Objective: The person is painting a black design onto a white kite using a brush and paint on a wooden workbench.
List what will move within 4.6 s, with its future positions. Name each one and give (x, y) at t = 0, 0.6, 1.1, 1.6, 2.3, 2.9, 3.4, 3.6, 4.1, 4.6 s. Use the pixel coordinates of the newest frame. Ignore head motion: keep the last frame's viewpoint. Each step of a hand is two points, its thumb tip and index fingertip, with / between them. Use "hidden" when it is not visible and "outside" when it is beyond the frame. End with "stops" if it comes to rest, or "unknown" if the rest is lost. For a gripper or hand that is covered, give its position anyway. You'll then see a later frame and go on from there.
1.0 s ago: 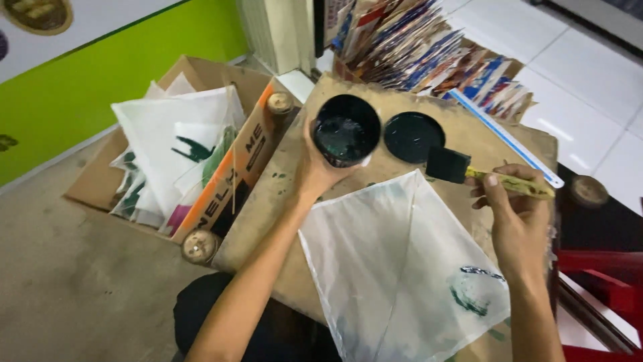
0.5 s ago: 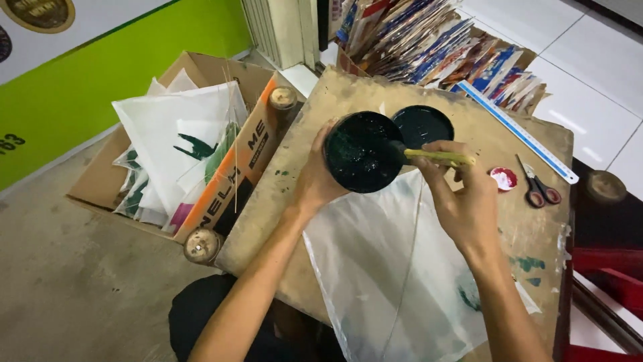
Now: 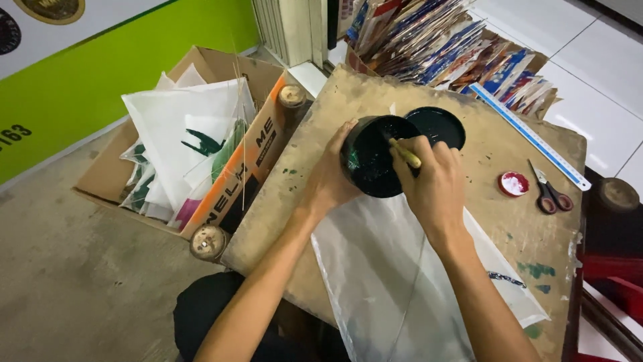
black paint tub: (380, 156) (385, 163) (390, 174) (400, 174) (362, 140) stops
yellow-handled paintbrush: (401, 150) (394, 151) (420, 164) (437, 173) (591, 356) (529, 329) (512, 316) (494, 319) (536, 346) (530, 310)
left hand: (380, 186)/(354, 118) (393, 193)/(368, 124) (400, 206)/(380, 133) (406, 209)/(389, 133) (387, 211)/(336, 165) (452, 317)/(456, 250) stops
right hand: (399, 155)/(403, 149) (389, 156)/(395, 147) (409, 164)/(424, 161) (424, 171)/(443, 168) (600, 350)/(599, 357) (527, 326)/(537, 339) (508, 311)/(521, 324) (490, 317)/(501, 329) (530, 346)/(538, 344) (526, 305)/(526, 304)

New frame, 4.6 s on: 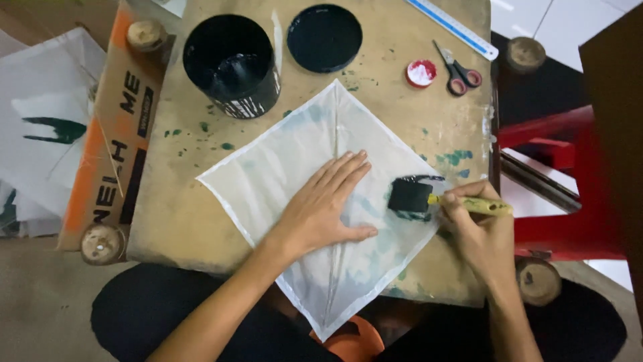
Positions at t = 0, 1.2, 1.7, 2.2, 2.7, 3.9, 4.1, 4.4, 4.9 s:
yellow-handled paintbrush: (448, 201) (464, 209) (423, 215) (443, 235) (493, 221) (446, 223) (452, 223) (477, 218) (473, 209)
right hand: (443, 197)/(444, 196) (464, 205)/(471, 220) (419, 212)/(432, 221) (436, 236)/(448, 241) (492, 220)/(495, 224) (439, 224)/(440, 220) (443, 225)/(446, 220) (472, 227)/(471, 217) (475, 218)/(475, 204)

